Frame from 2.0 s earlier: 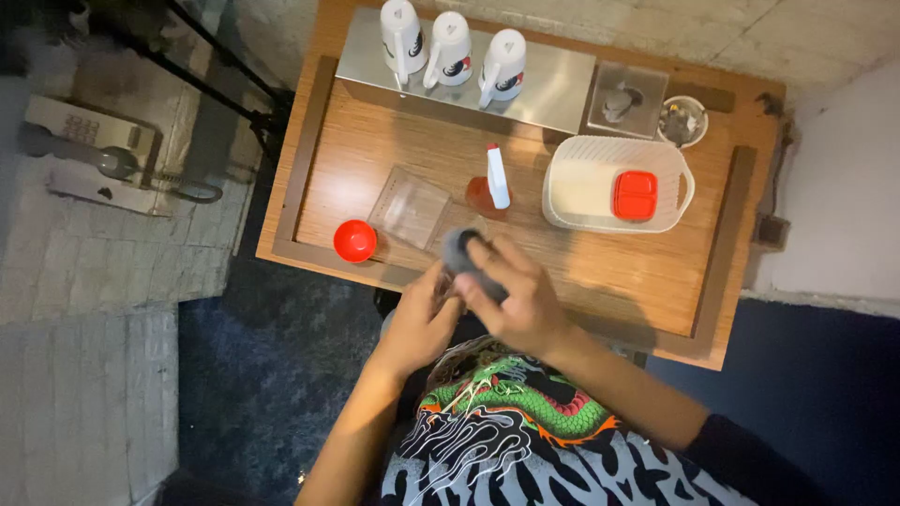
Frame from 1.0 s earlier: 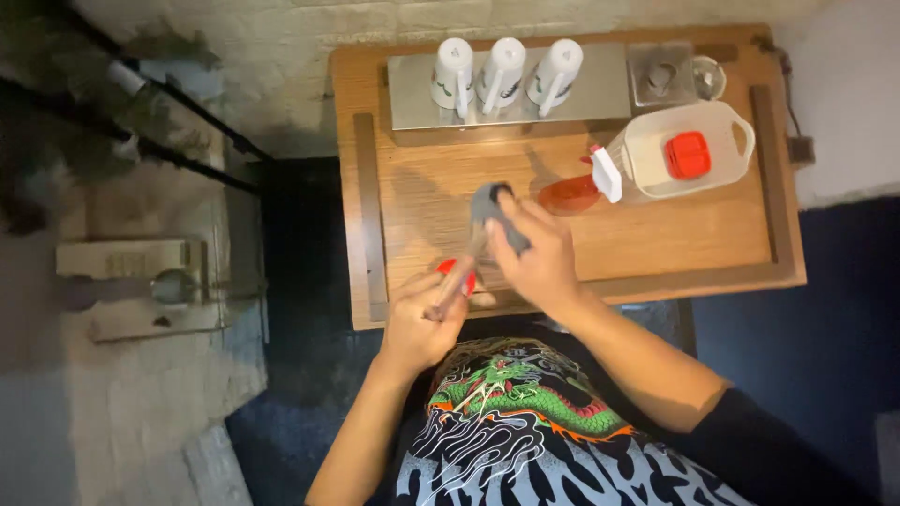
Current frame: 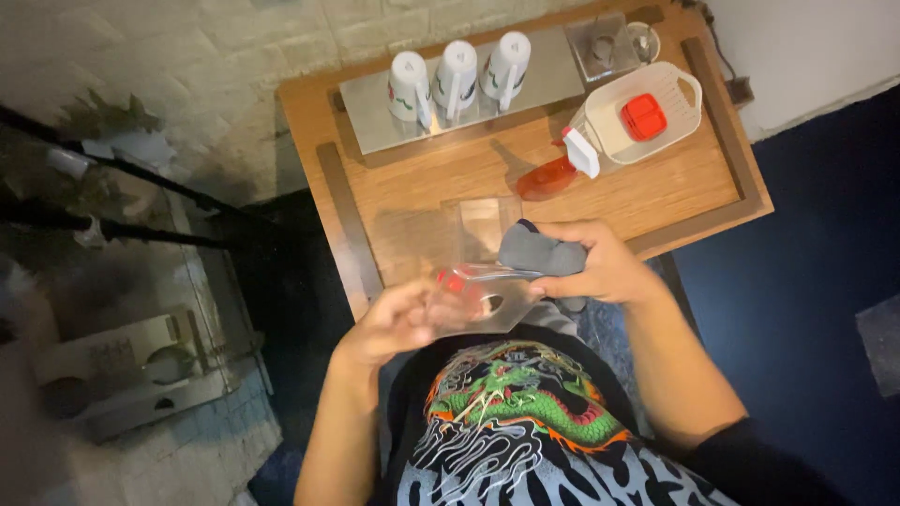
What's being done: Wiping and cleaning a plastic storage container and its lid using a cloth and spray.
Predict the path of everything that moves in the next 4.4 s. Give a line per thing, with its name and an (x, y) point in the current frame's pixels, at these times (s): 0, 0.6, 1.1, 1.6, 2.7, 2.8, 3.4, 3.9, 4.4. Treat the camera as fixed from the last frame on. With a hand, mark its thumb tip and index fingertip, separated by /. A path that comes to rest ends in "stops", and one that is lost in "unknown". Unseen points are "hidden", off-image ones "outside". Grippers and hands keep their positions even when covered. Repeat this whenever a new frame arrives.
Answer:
gray cloth: (539, 253) (505, 241) (519, 245) (608, 222) (570, 300) (556, 286) (455, 289) (471, 229) (497, 216)
clear square plastic lid: (482, 298) (491, 285) (505, 289) (539, 253) (546, 291) (529, 307) (469, 268) (458, 277) (461, 271)
left hand: (410, 335)/(453, 310) (495, 294)/(490, 301) (511, 296)/(512, 289) (533, 260)/(530, 243) (502, 343)/(530, 330) (503, 358)/(530, 345) (428, 298)/(459, 311) (420, 279)/(454, 278) (396, 265)/(441, 252)
right hand: (538, 291)/(520, 242) (512, 260)/(516, 234) (523, 264)/(527, 242) (625, 224)/(619, 199) (584, 323)/(575, 305) (575, 318)/(561, 299) (462, 297)/(455, 269) (469, 259)/(471, 236) (494, 232)/(498, 205)

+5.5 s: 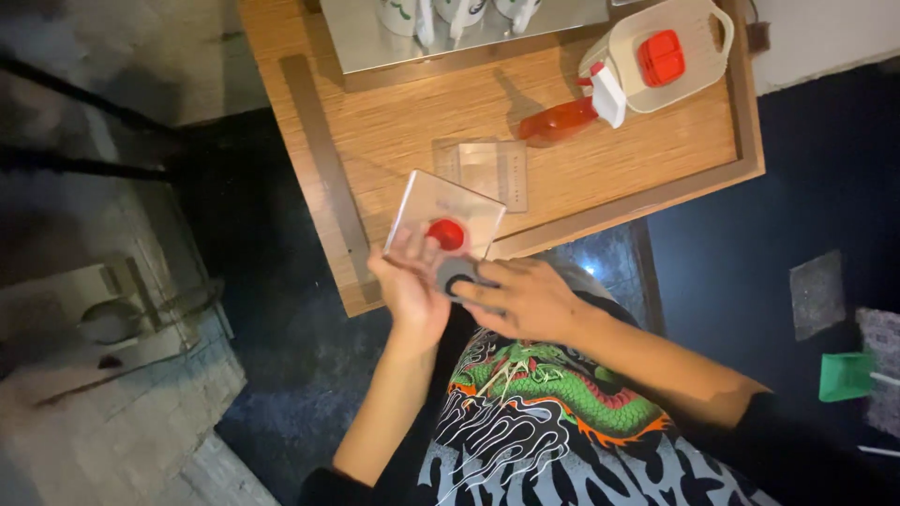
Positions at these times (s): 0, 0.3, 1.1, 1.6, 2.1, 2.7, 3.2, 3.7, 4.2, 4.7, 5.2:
gray cloth: (460, 278) (465, 277) (669, 188) (686, 177) (691, 190) (727, 155) (662, 196) (531, 252) (470, 300) (487, 241) (470, 290)
clear square plastic lid: (444, 232) (447, 237) (579, 227) (596, 232) (596, 254) (645, 228) (579, 246) (527, 312) (477, 290) (479, 300) (481, 263)
left hand: (374, 248)/(408, 234) (381, 248)/(419, 235) (495, 215)/(533, 224) (560, 233)/(567, 248) (535, 274)/(561, 272) (625, 230)/(627, 253) (569, 259)/(517, 244) (508, 341)/(480, 224) (466, 332)/(446, 220) (435, 315)/(452, 202) (468, 318)/(461, 204)
right hand: (472, 305)/(458, 282) (481, 297)/(473, 268) (666, 213)/(659, 159) (707, 199)/(683, 164) (704, 207)/(683, 167) (753, 158)/(717, 133) (687, 196)/(649, 168) (523, 282)/(528, 247) (476, 312)/(480, 270) (474, 280)/(479, 236) (475, 301)/(475, 268)

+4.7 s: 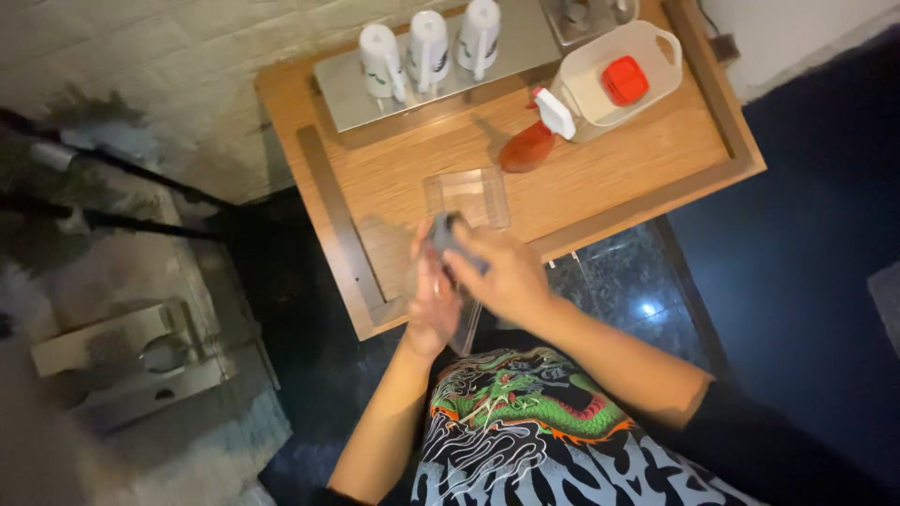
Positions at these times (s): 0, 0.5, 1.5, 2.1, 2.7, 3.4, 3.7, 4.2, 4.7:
gray cloth: (450, 242) (438, 283) (427, 288) (456, 243) (472, 265) (518, 237) (542, 209) (589, 211) (585, 226)
clear square plastic lid: (450, 292) (449, 262) (446, 265) (451, 279) (434, 256) (474, 209) (533, 178) (549, 187) (558, 200)
left hand: (402, 300)/(425, 218) (433, 302)/(434, 219) (416, 297)/(429, 216) (426, 275)/(437, 207) (408, 263)/(415, 187) (493, 201)/(412, 155) (582, 203)/(481, 133) (568, 186)/(493, 141) (541, 202)/(527, 156)
right hand: (443, 276)/(444, 239) (442, 290)/(442, 265) (432, 302)/(432, 286) (459, 259)/(463, 228) (474, 278)/(474, 244) (523, 254)/(505, 222) (548, 219)/(534, 211) (610, 219)/(570, 203) (604, 234)/(571, 211)

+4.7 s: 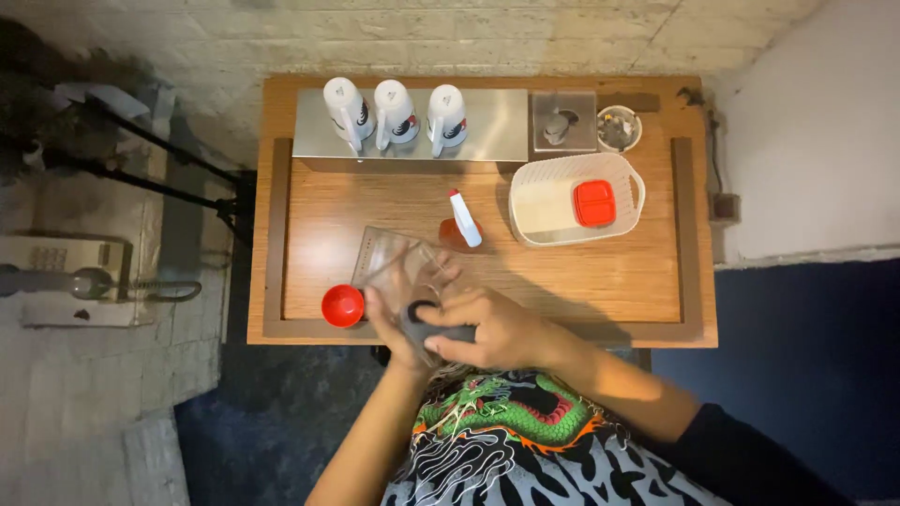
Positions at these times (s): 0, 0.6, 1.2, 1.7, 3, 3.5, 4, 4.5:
gray cloth: (427, 326) (347, 302) (325, 277) (355, 238) (354, 296) (353, 302) (379, 279) (350, 318)
clear square plastic lid: (411, 292) (362, 287) (359, 279) (339, 277) (325, 262) (329, 268) (341, 276) (322, 263)
left hand: (369, 292)/(417, 239) (309, 267)/(370, 230) (302, 249)/(381, 214) (278, 251)/(363, 204) (300, 272)/(317, 192) (303, 270)/(323, 197) (319, 282)/(336, 205) (277, 269)/(316, 192)
right hand: (439, 341)/(425, 307) (355, 337)/(345, 304) (334, 291)/(336, 256) (348, 263)/(354, 232) (358, 316)/(362, 282) (353, 326)/(354, 301) (376, 297)/(386, 280) (357, 336)/(357, 304)

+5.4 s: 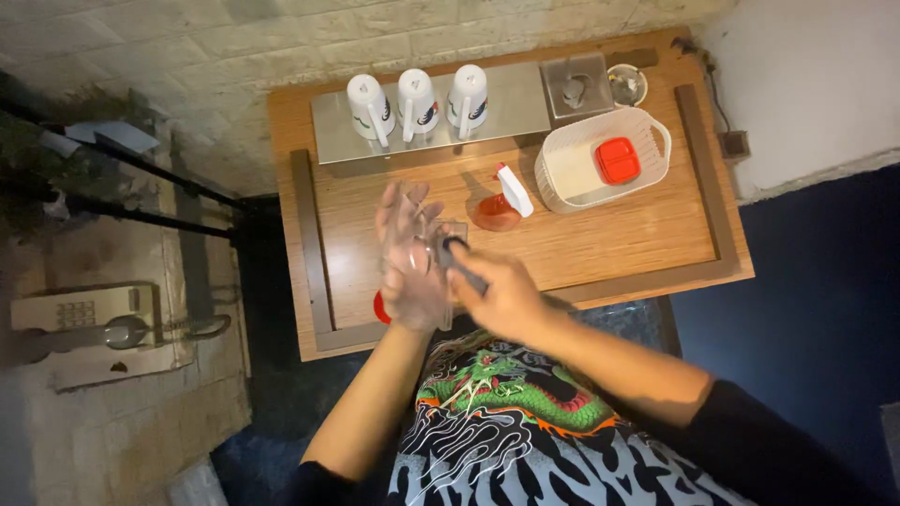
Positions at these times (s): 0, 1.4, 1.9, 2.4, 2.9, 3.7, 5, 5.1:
gray cloth: (458, 260) (500, 279) (501, 303) (502, 272) (521, 267) stops
clear square plastic lid: (419, 260) (483, 241) (482, 299) (379, 353) (353, 285) (375, 248) (368, 241) (368, 241)
clear square plastic container: (442, 247) (442, 247) (442, 247) (442, 247) (442, 247) (425, 261) stops
left hand: (399, 278)/(390, 185) (460, 240)/(468, 176) (453, 298)/(459, 240) (320, 365)/(358, 304) (312, 284)/(328, 271) (356, 252)/(368, 255) (405, 289)/(382, 249) (404, 286)/(383, 254)
right hand: (454, 279)/(454, 249) (510, 291)/(502, 264) (514, 322)/(495, 298) (499, 291)/(498, 252) (468, 283)/(475, 280) (468, 286)/(470, 290) (461, 282)/(464, 281) (470, 283)/(469, 284)

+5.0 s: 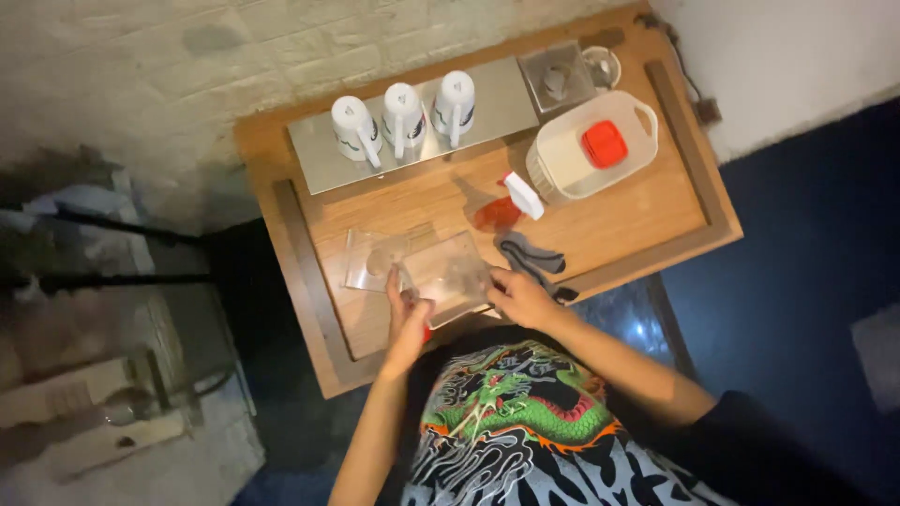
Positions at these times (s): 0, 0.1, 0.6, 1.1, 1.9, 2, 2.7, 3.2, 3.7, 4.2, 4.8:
clear square plastic container: (447, 278) (445, 273) (433, 287) (429, 282) (437, 268) (442, 268) (504, 258) (514, 254) (473, 262) (419, 273) (429, 274)
red spray bottle with white trigger head: (508, 207) (508, 207) (514, 203) (495, 293) (520, 306) (532, 308) (599, 279) (601, 277) (559, 289) (521, 305) (480, 301)
left hand: (427, 300)/(393, 264) (425, 297)/(394, 268) (419, 314)/(384, 295) (426, 312)/(367, 288) (430, 305)/(373, 276) (437, 304)/(378, 274) (505, 296)/(441, 280) (521, 294)/(451, 276) (477, 290)/(406, 282) (401, 303)/(362, 287) (427, 302)/(368, 269)
right hand: (484, 282)/(484, 279) (492, 281)/(489, 282) (497, 213)/(509, 194) (502, 310)/(485, 290) (522, 324)/(515, 307) (534, 322)/(515, 301) (606, 291)/(586, 272) (605, 284)/(583, 264) (562, 297)/(547, 278) (511, 316)/(486, 292) (484, 315)/(461, 293)

